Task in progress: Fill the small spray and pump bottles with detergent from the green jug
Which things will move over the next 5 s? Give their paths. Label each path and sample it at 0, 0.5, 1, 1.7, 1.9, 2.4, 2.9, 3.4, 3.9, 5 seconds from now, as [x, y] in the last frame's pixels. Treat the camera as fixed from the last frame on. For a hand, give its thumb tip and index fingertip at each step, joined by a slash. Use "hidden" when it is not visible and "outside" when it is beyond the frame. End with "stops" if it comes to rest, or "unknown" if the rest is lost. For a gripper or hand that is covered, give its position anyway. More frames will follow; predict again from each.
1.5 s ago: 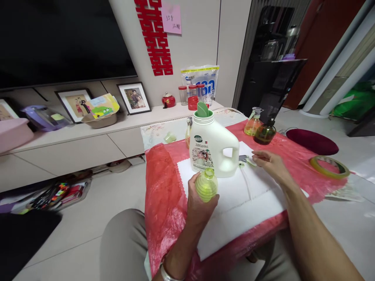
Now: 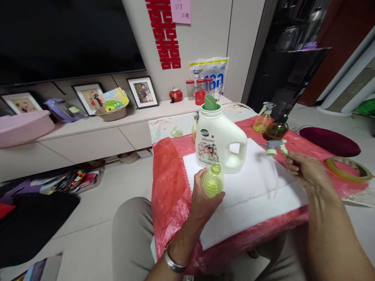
ribbed yellow-green bottle: [213, 181] [218, 184] stops
grey and green spray head: [276, 146] [309, 121] [271, 133] [229, 157] [229, 157] [228, 156] [232, 157] [238, 162] [245, 167] [237, 164]
left hand: [221, 193]/[206, 170] [225, 199]/[211, 172] [227, 202]/[215, 174] [225, 197]/[210, 171] [225, 197]/[210, 171] [225, 197]/[210, 171] [226, 199]/[211, 172] [227, 200]/[212, 173] [227, 200]/[212, 173] [230, 202]/[212, 171]
right hand: [287, 150]/[288, 157] [295, 149]/[304, 151] [275, 150]/[273, 150] [240, 163]/[238, 163] [240, 162]/[237, 161] [237, 168]/[234, 159] [236, 169]/[229, 158] [232, 175]/[230, 160] [229, 177]/[228, 162] [223, 175]/[223, 157]

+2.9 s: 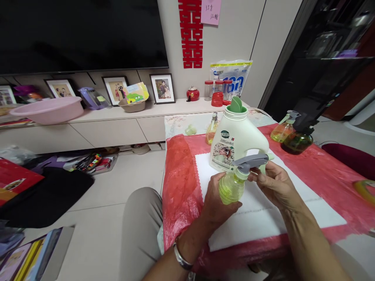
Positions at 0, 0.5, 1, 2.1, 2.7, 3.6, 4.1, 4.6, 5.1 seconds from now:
ribbed yellow-green bottle: [231, 187] [233, 188] [233, 188] [233, 187] [230, 187] [232, 187] [232, 188] [235, 194] [235, 194]
grey and green spray head: [250, 163] [256, 169] [264, 175] [255, 171] [253, 172] [245, 174] [242, 174] [236, 174] [235, 170]
left hand: [239, 205]/[225, 175] [239, 206]/[226, 176] [239, 206]/[226, 175] [242, 208]/[227, 174] [234, 194]/[231, 173] [240, 181]/[238, 172] [238, 181]/[231, 166] [236, 179]/[234, 174] [234, 179]/[231, 170]
right hand: [257, 176]/[249, 163] [251, 181]/[249, 166] [248, 182]/[249, 167] [241, 179]/[242, 161] [239, 179]/[239, 164] [260, 179]/[247, 167] [243, 182]/[236, 173] [239, 181]/[235, 175] [234, 182]/[235, 171]

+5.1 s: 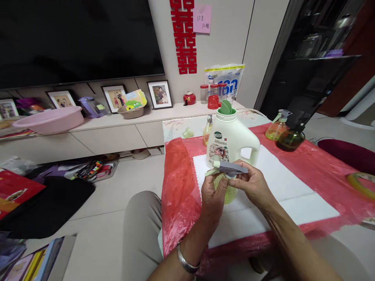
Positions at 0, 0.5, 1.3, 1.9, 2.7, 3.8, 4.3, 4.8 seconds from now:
ribbed yellow-green bottle: [229, 191] [229, 191] [228, 192] [228, 193] [227, 192] [225, 189] [225, 192] [247, 197]
grey and green spray head: [229, 169] [230, 168] [231, 167] [232, 167] [230, 166] [233, 169] [236, 172] [275, 168]
left hand: [227, 177]/[225, 168] [225, 176]/[226, 172] [223, 174]/[224, 172] [223, 173]/[222, 171] [221, 172]/[218, 169] [234, 200]/[224, 176] [233, 201]/[220, 180] [259, 218]/[223, 168]
right hand: [228, 180]/[229, 170] [232, 178]/[227, 170] [230, 179]/[227, 172] [228, 180]/[232, 177] [226, 179]/[226, 175] [231, 181]/[220, 175] [235, 208]/[220, 177] [260, 220]/[239, 169]

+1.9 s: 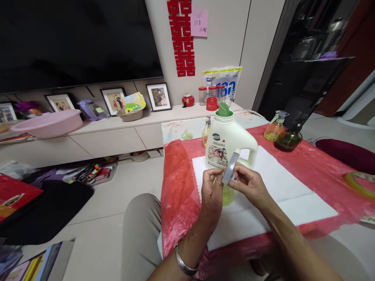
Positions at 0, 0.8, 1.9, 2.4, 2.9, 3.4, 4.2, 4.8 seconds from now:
ribbed yellow-green bottle: [227, 194] [226, 194] [224, 190] [225, 194] [246, 199] [310, 162] [308, 152] [305, 153]
grey and green spray head: [230, 169] [228, 167] [234, 170] [238, 173] [281, 167] [374, 140] [327, 136] [322, 135]
left hand: [222, 175]/[221, 172] [219, 174]/[217, 170] [234, 201]/[223, 177] [233, 202]/[219, 182] [257, 219]/[221, 169] [239, 205]/[231, 187] [238, 208]/[237, 194] [236, 210]/[241, 198]
right hand: [227, 181]/[230, 178] [225, 180]/[225, 177] [229, 182]/[219, 176] [234, 209]/[218, 178] [259, 221]/[238, 170] [306, 158]/[321, 150] [298, 150]/[321, 143] [322, 153]/[327, 153]

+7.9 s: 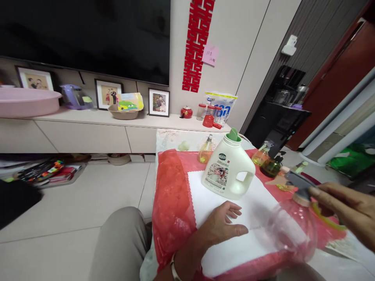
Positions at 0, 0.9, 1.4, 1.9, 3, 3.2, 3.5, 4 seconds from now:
clear pink bottle: [292, 229] [245, 225] [246, 227] [247, 227] [239, 215] stops
grey and pink spray head: [303, 186] [255, 186] [258, 192] hidden hidden [241, 177] [241, 177] hidden
left hand: [249, 235]/[241, 211] [255, 251]/[245, 204] [252, 255]/[247, 207] [253, 260]/[244, 208] unknown
right hand: [311, 194]/[314, 197] [247, 204]/[247, 192] [258, 203]/[248, 188] unknown

